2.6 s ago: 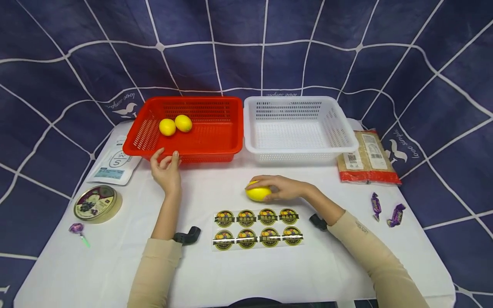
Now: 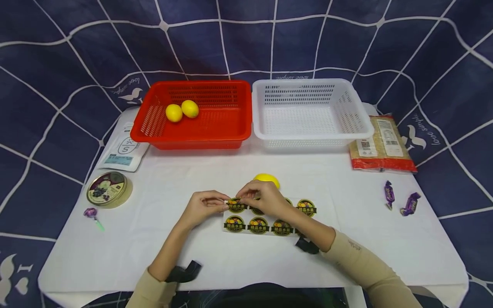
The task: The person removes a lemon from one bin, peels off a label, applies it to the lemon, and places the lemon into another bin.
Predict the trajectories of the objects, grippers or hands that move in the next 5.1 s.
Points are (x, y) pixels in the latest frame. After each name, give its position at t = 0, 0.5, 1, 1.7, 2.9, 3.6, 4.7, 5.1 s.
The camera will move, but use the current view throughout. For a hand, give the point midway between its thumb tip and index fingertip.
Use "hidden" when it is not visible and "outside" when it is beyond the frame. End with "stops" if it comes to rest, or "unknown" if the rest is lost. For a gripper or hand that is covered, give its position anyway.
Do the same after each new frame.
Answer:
yellow lemon: (267, 182) (267, 182) (267, 182) (266, 182) (263, 176) (263, 174) (260, 166) (267, 125)
round black and gold label: (236, 204) (243, 205) (275, 180) (268, 182) (265, 175) (263, 174) (257, 168) (266, 128)
left hand: (224, 206) (224, 208) (246, 181) (261, 184) (257, 179) (256, 176) (252, 170) (260, 128)
right hand: (235, 202) (247, 202) (279, 176) (268, 177) (261, 179) (267, 176) (337, 136) (342, 132)

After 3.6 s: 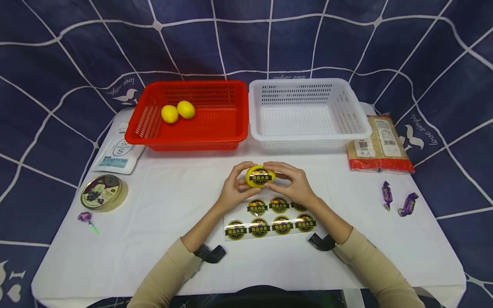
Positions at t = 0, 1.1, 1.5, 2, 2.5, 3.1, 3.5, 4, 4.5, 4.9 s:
yellow lemon: (260, 176) (256, 168) (263, 127) (292, 86) (294, 114) (292, 120) (301, 116) (309, 112) stops
round black and gold label: (260, 176) (254, 170) (263, 130) (295, 87) (298, 115) (295, 120) (303, 114) (315, 108) stops
left hand: (253, 178) (249, 172) (257, 130) (291, 84) (298, 110) (293, 116) (300, 113) (305, 111) (285, 112) (167, 121)
right hand: (264, 178) (335, 137) (340, 133) (339, 134) (338, 134) (338, 135) (339, 135) (338, 134) (334, 136) (297, 128)

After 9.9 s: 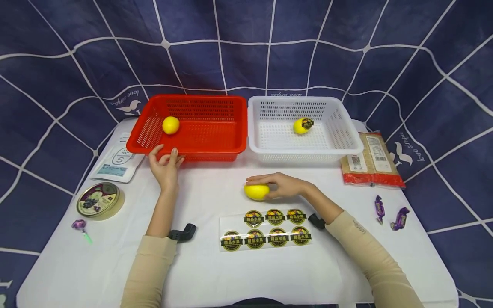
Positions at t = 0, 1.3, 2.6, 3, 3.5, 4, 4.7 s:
yellow lemon: (257, 190) (258, 184) (258, 185) (258, 185) (257, 184) (256, 177) (260, 176)
round black and gold label: (253, 218) (258, 217) (265, 186) (263, 187) (260, 185) (259, 177) (263, 177)
left hand: (162, 147) (234, 215) (254, 186) (255, 189) (254, 186) (251, 181) (252, 179)
right hand: (253, 193) (256, 211) (265, 181) (260, 181) (257, 180) (256, 175) (262, 179)

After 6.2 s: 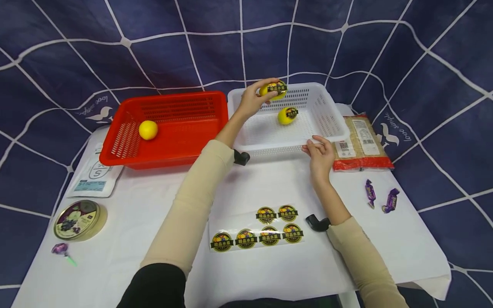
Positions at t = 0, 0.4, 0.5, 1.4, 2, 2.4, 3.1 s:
yellow lemon: (273, 90) (267, 110) (266, 114) (257, 124) stops
round black and gold label: (277, 88) (269, 108) (268, 114) (247, 126) stops
left hand: (275, 84) (271, 105) (269, 112) (263, 110) (150, 143) (130, 153) (129, 155)
right hand: (310, 137) (310, 137) (310, 137) (309, 138) (271, 143) (192, 116) (116, 92)

